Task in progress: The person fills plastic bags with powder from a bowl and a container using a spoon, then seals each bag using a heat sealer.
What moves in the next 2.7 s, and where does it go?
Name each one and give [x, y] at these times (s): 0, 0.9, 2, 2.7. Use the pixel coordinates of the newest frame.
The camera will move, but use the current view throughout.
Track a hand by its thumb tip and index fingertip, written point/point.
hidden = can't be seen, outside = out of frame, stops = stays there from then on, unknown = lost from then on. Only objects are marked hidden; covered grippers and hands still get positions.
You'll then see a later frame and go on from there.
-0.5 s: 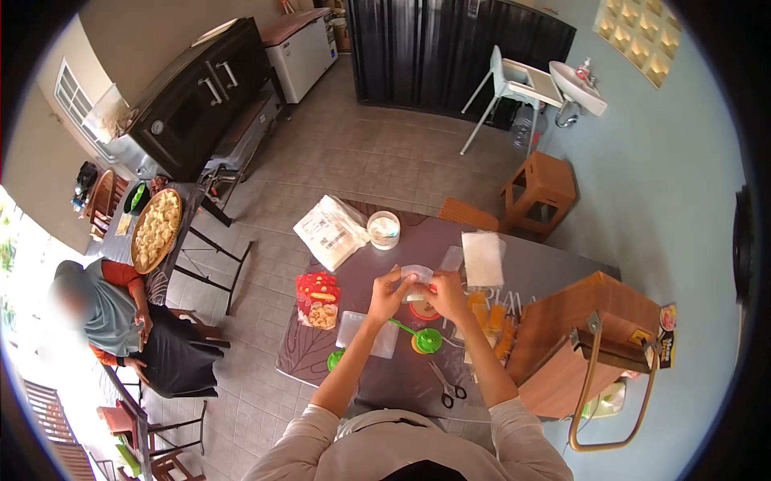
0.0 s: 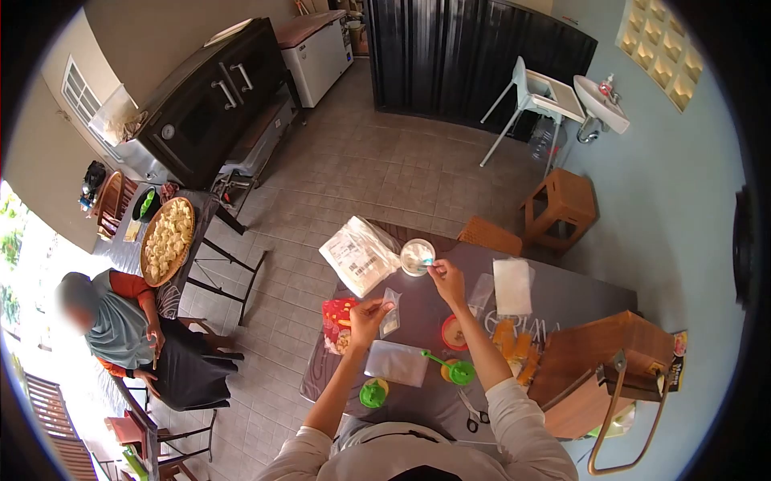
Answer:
small clear plastic bag: [389, 313] [377, 293] [359, 307] [361, 309]
left hand: [391, 306]/[388, 301] [357, 277]/[362, 274] [361, 308]/[359, 303] [363, 311]/[360, 304]
right hand: [429, 269]/[435, 263] [386, 307]/[385, 303] [423, 265]/[427, 259] [435, 262]/[437, 255]

